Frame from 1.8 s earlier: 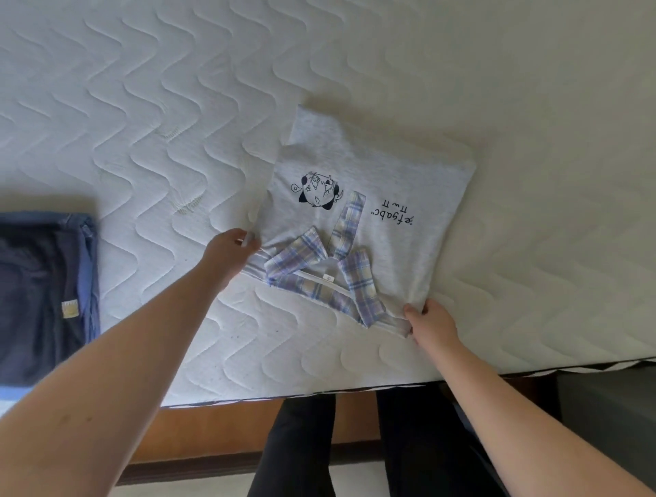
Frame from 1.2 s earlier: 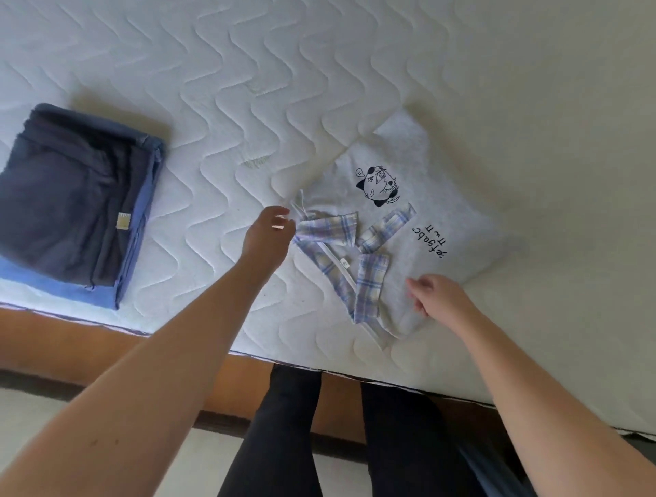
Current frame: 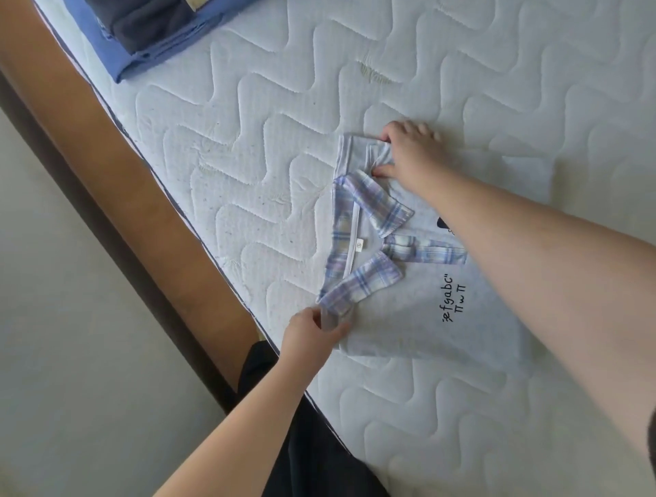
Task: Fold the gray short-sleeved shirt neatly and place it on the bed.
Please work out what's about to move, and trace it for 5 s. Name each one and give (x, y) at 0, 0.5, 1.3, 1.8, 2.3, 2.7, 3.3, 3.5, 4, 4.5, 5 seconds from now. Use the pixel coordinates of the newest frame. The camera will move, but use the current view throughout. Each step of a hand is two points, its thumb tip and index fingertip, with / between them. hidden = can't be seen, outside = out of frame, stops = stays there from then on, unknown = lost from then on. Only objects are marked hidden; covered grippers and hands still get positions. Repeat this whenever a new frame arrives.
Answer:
gray shirt with plaid collar: (433, 256) (433, 259) (510, 484) hidden hidden hidden hidden hidden hidden hidden hidden
left hand: (352, 318)/(333, 327) (353, 329)/(341, 324) (241, 489)/(275, 446) unknown
right hand: (373, 169)/(386, 139) (394, 173)/(413, 166) outside unknown

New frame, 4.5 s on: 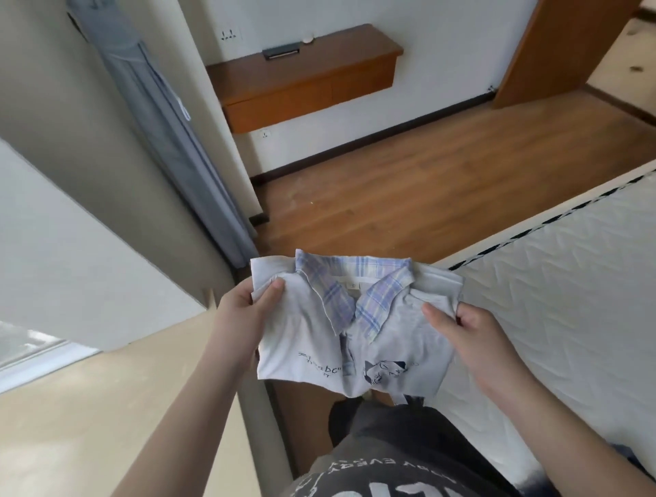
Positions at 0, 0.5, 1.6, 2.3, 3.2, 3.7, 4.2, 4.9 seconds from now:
gray shirt with plaid collar: (354, 332) (339, 188) (440, 182) (486, 240) (481, 271) (484, 331) (480, 377) (482, 383)
left hand: (280, 280)/(289, 286) (287, 149)/(293, 158) (466, 119)/(468, 118) (552, 190)/(548, 193) (552, 253)/(549, 254) (553, 329)/(548, 325) (578, 407)/(580, 414) (520, 356)/(523, 356)
right hand: (424, 304)/(428, 328) (391, 151)/(392, 188) (473, 184)/(451, 213) (492, 241)/(460, 266) (457, 281)/(452, 280) (471, 360)/(466, 356) (480, 445)/(489, 448) (444, 390)/(425, 387)

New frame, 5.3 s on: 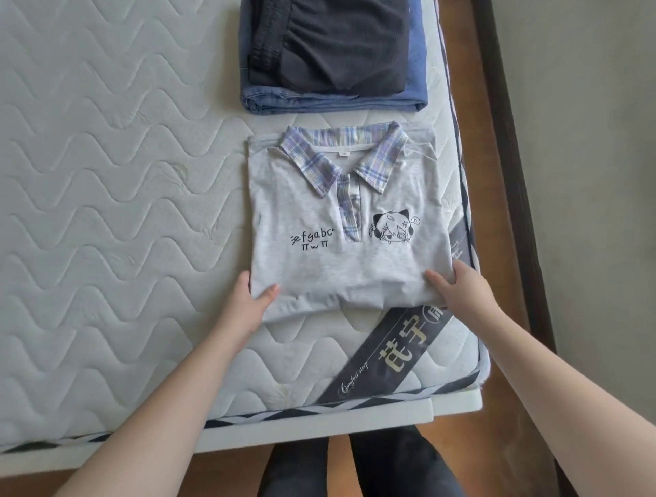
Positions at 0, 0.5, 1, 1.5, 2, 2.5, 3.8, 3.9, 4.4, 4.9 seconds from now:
left hand: (278, 286)/(267, 280) (311, 282)/(306, 253) (337, 279)/(328, 245) (303, 268)/(295, 245) (309, 211)/(299, 182) (309, 187)/(289, 156) (314, 303)/(300, 272) (300, 317)/(281, 287) (275, 401)/(273, 359) unknown
right hand: (425, 270)/(440, 282) (410, 278)/(419, 248) (356, 280)/(370, 245) (392, 257)/(416, 227) (379, 202)/(396, 171) (374, 177)/(396, 146) (395, 294)/(417, 260) (404, 303)/(429, 269) (421, 394)/(430, 347) unknown

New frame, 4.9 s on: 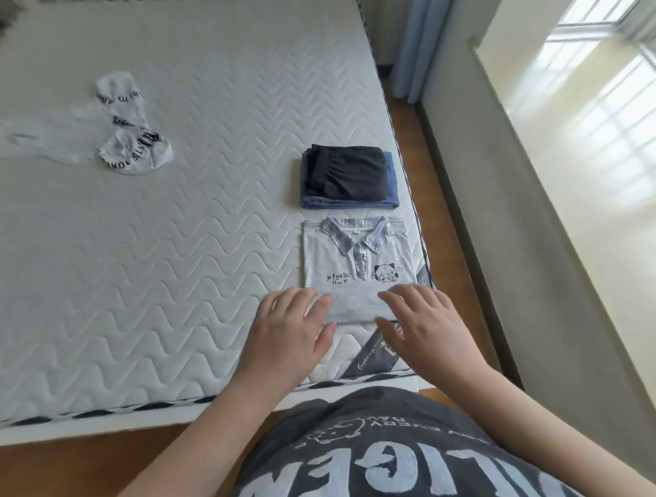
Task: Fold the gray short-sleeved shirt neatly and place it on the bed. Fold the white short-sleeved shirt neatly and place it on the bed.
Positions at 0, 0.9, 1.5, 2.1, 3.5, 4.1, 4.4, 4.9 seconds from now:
left hand: (325, 320)/(321, 299) (345, 402)/(317, 364) outside outside unknown
right hand: (382, 316)/(386, 299) (409, 363)/(402, 335) outside outside outside outside outside outside

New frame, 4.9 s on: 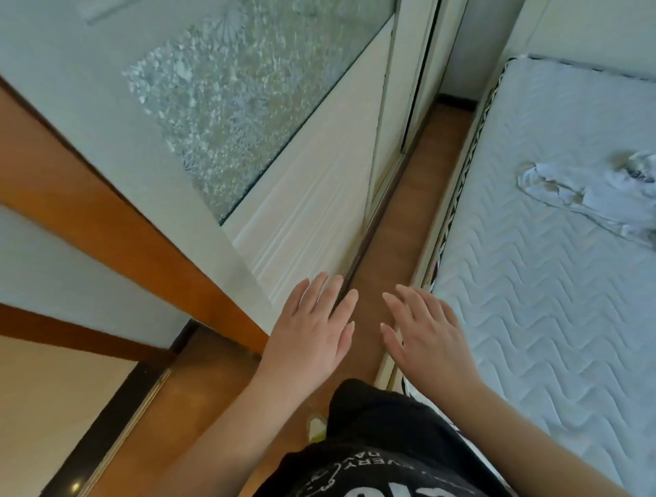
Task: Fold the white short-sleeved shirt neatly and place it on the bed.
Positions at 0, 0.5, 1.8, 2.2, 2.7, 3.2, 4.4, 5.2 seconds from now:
white T-shirt with black lettering: (605, 195) (605, 195) (605, 195) (605, 195) (605, 195) (605, 195) (609, 217) (608, 204)
left hand: (349, 320)/(344, 294) (422, 186)/(419, 176) (612, 77)/(635, 72) (603, 107)/(620, 111) (589, 100)/(601, 106) (588, 108)/(597, 120) (552, 175)/(557, 183) (554, 149)/(554, 154)
right hand: (387, 324)/(393, 300) (480, 207)/(483, 188) (598, 116)/(622, 112) (607, 135)/(633, 134) (608, 118)/(634, 116) (589, 126)/(608, 133) (541, 199)/(543, 202) (530, 214)/(533, 217)

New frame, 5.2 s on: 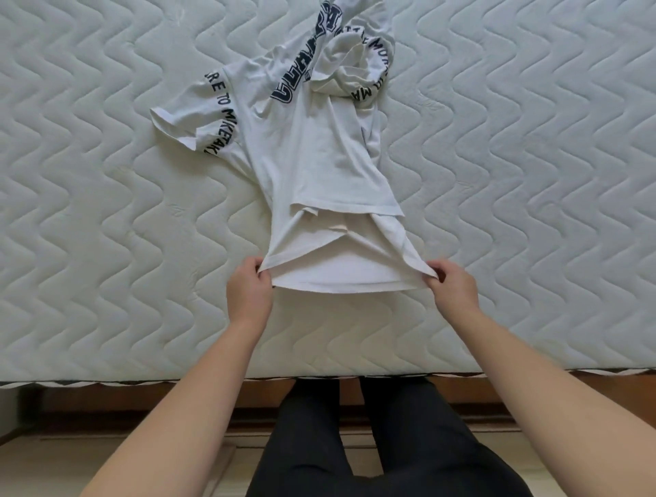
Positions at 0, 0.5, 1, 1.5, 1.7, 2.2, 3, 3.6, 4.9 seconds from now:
white T-shirt with black lettering: (320, 154) (320, 186) (325, 191) (325, 186) (329, 188) (339, 200) (319, 233) (334, 303) (334, 235)
left hand: (261, 269)/(268, 265) (243, 297)/(253, 288) (265, 307)/(270, 294) (260, 297)/(266, 287) (235, 292)/(246, 283) (152, 301)/(172, 304) (175, 253)/(192, 239) (373, 281)/(438, 166) (195, 62)/(237, 33)
right hand: (428, 275)/(423, 267) (455, 308)/(443, 309) (413, 273)/(433, 257) (417, 241)/(425, 242) (457, 234)/(459, 229) (598, 258)/(593, 260) (488, 255)/(493, 219) unknown

